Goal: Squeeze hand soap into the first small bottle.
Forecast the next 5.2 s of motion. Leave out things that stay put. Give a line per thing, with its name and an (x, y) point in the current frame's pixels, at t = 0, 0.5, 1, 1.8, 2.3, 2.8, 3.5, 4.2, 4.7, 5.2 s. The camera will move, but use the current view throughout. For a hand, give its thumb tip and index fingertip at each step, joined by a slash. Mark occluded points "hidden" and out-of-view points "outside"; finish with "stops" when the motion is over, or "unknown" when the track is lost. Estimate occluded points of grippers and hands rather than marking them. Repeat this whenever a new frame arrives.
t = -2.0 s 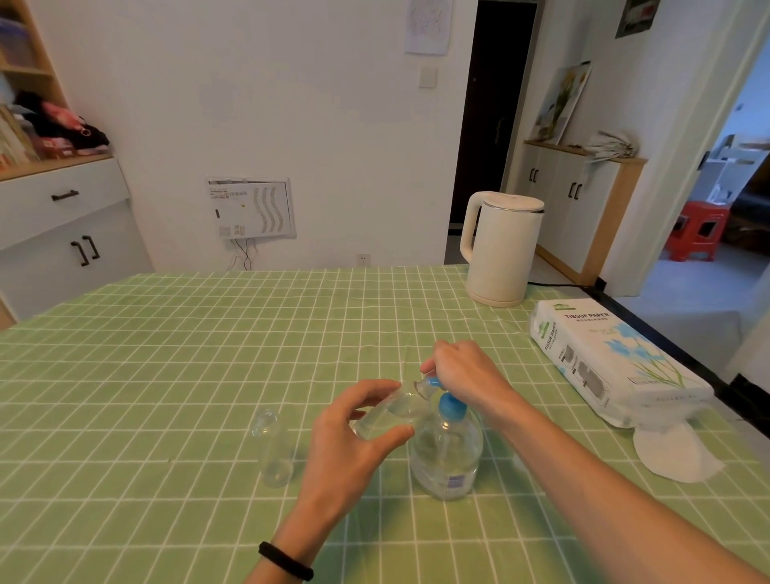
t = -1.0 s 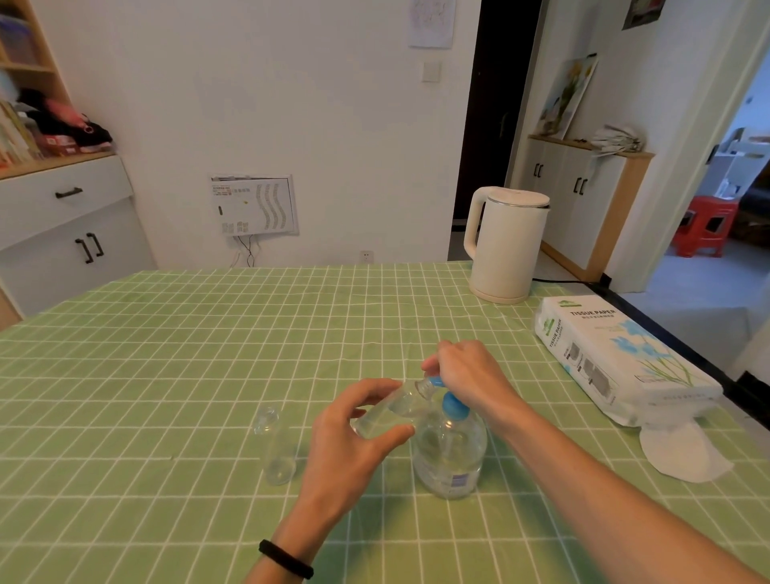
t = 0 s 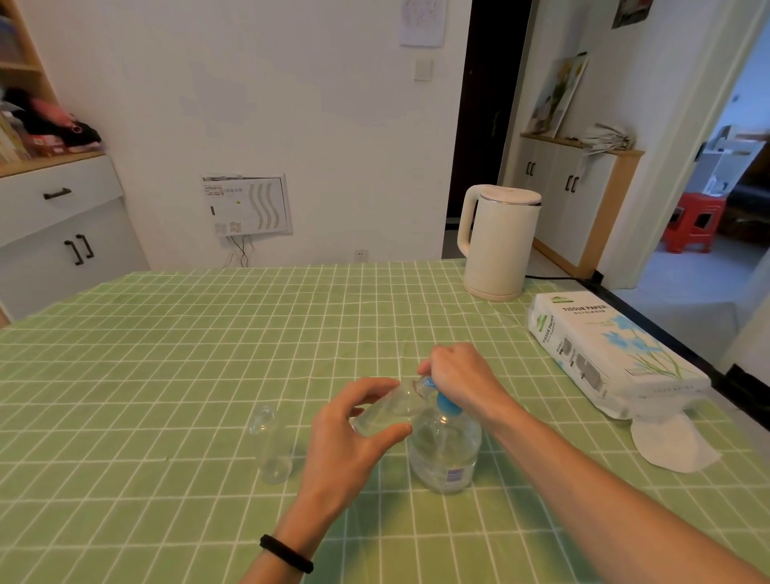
right hand: (437, 358)/(423, 373) (435, 338)/(425, 362) (438, 354)/(425, 372) (436, 354)/(420, 373) (432, 337)/(425, 363) (433, 353)/(422, 371) stops

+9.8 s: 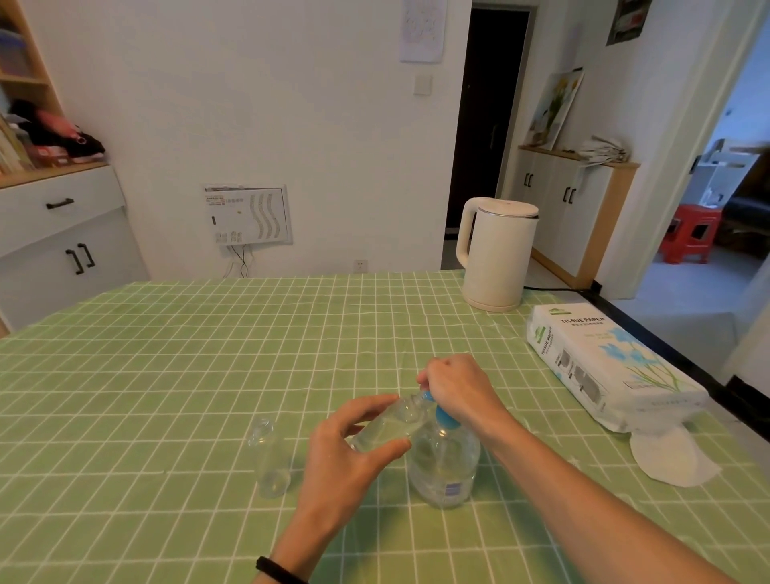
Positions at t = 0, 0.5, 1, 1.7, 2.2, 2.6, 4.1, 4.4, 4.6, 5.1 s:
right hand: (432, 368)/(421, 385) (432, 356)/(426, 377) (434, 366)/(424, 383) (434, 372)/(421, 386) (434, 356)/(427, 379) (435, 371)/(420, 388) (432, 364)/(417, 383) (433, 372)/(417, 386) (434, 346)/(408, 371) (452, 369)/(430, 426)

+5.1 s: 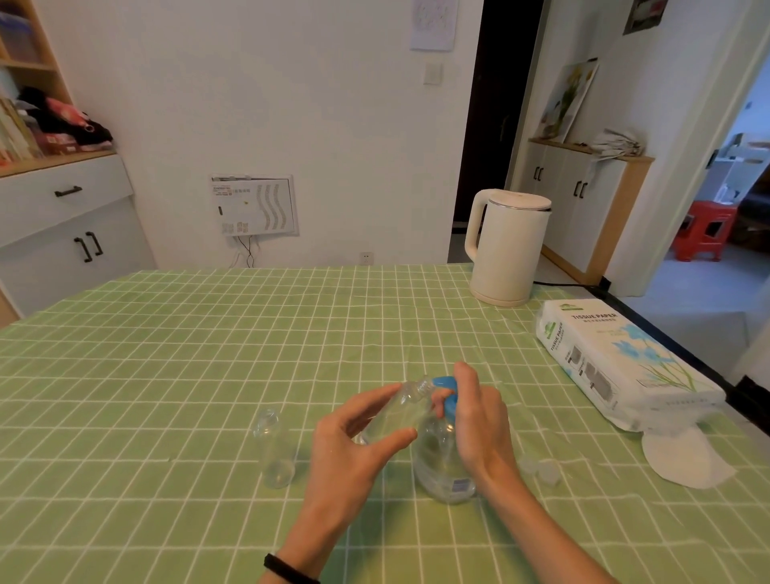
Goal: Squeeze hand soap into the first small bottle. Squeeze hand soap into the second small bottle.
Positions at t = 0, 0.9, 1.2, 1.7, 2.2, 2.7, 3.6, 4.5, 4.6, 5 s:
small clear plastic bottle: (396, 413) (395, 415) (395, 416) (398, 417) (398, 417) (382, 430) (355, 409) (355, 403) stops
left hand: (414, 435)/(400, 385) (410, 437)/(397, 387) (411, 438)/(396, 388) (413, 441)/(398, 390) (414, 442)/(399, 390) (399, 443)/(384, 404) (356, 417)/(350, 383) (293, 460)/(239, 406) (297, 461)/(228, 407) (302, 460)/(280, 421)
right hand: (461, 363)/(438, 421) (458, 376)/(429, 419) (459, 372)/(430, 419) (456, 380)/(440, 424) (458, 381)/(441, 423) (467, 363)/(424, 415) (472, 367)/(421, 408) stops

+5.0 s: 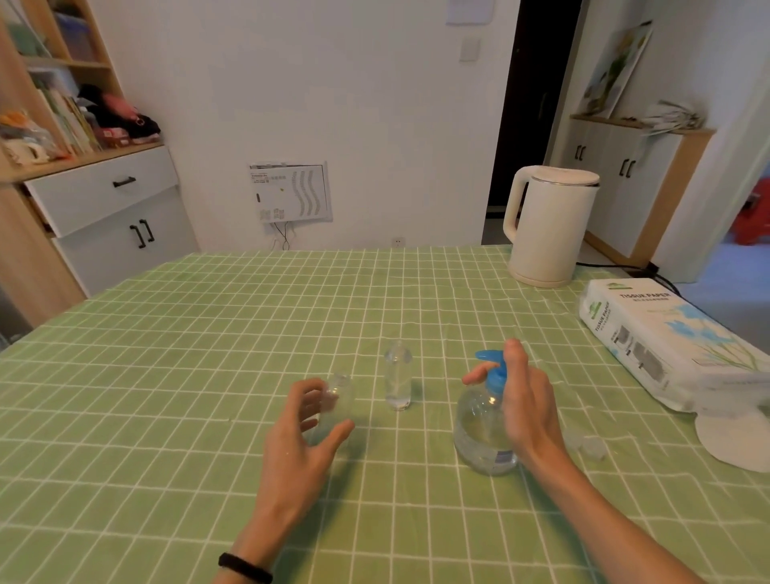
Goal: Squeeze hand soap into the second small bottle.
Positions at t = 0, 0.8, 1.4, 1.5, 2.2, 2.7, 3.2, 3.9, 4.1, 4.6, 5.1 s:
small clear plastic bottle: (333, 414) (421, 378) (430, 389) stops
left hand: (352, 423)/(331, 386) (431, 400)/(429, 351) (442, 409)/(440, 361) stops
right hand: (520, 339)/(463, 375) (477, 308)/(466, 341) (477, 330)/(463, 352) (476, 325)/(459, 349) (475, 321)/(454, 349) (480, 314)/(452, 347) (480, 311)/(456, 344) (468, 344)/(455, 355) (473, 335)/(458, 348) (472, 345)/(460, 357) (475, 341)/(458, 356)

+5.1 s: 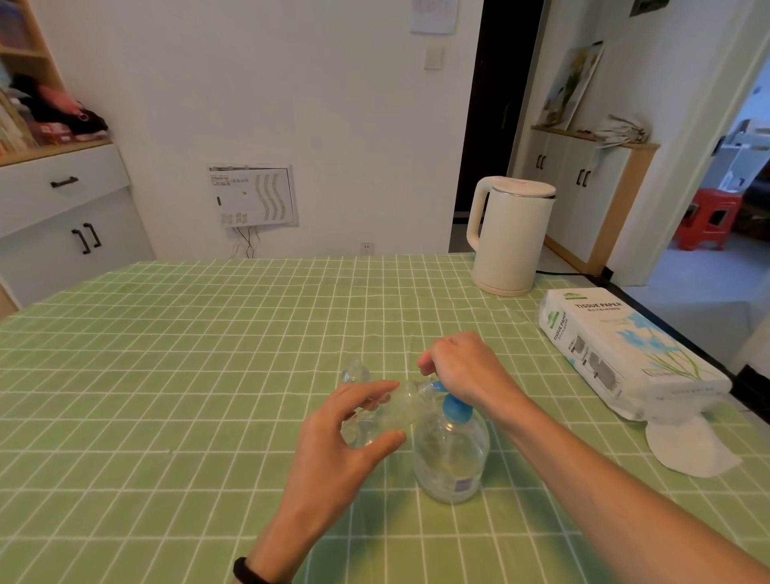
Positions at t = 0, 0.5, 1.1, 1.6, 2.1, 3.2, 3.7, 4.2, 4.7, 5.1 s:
right hand: (435, 358)/(418, 374) (433, 348)/(428, 364) (433, 356)/(418, 373) (436, 353)/(426, 369) (437, 347)/(432, 365) (436, 350)/(430, 365) (436, 349)/(431, 368) (434, 356)/(418, 377) (435, 341)/(429, 363) (434, 355)/(420, 375)

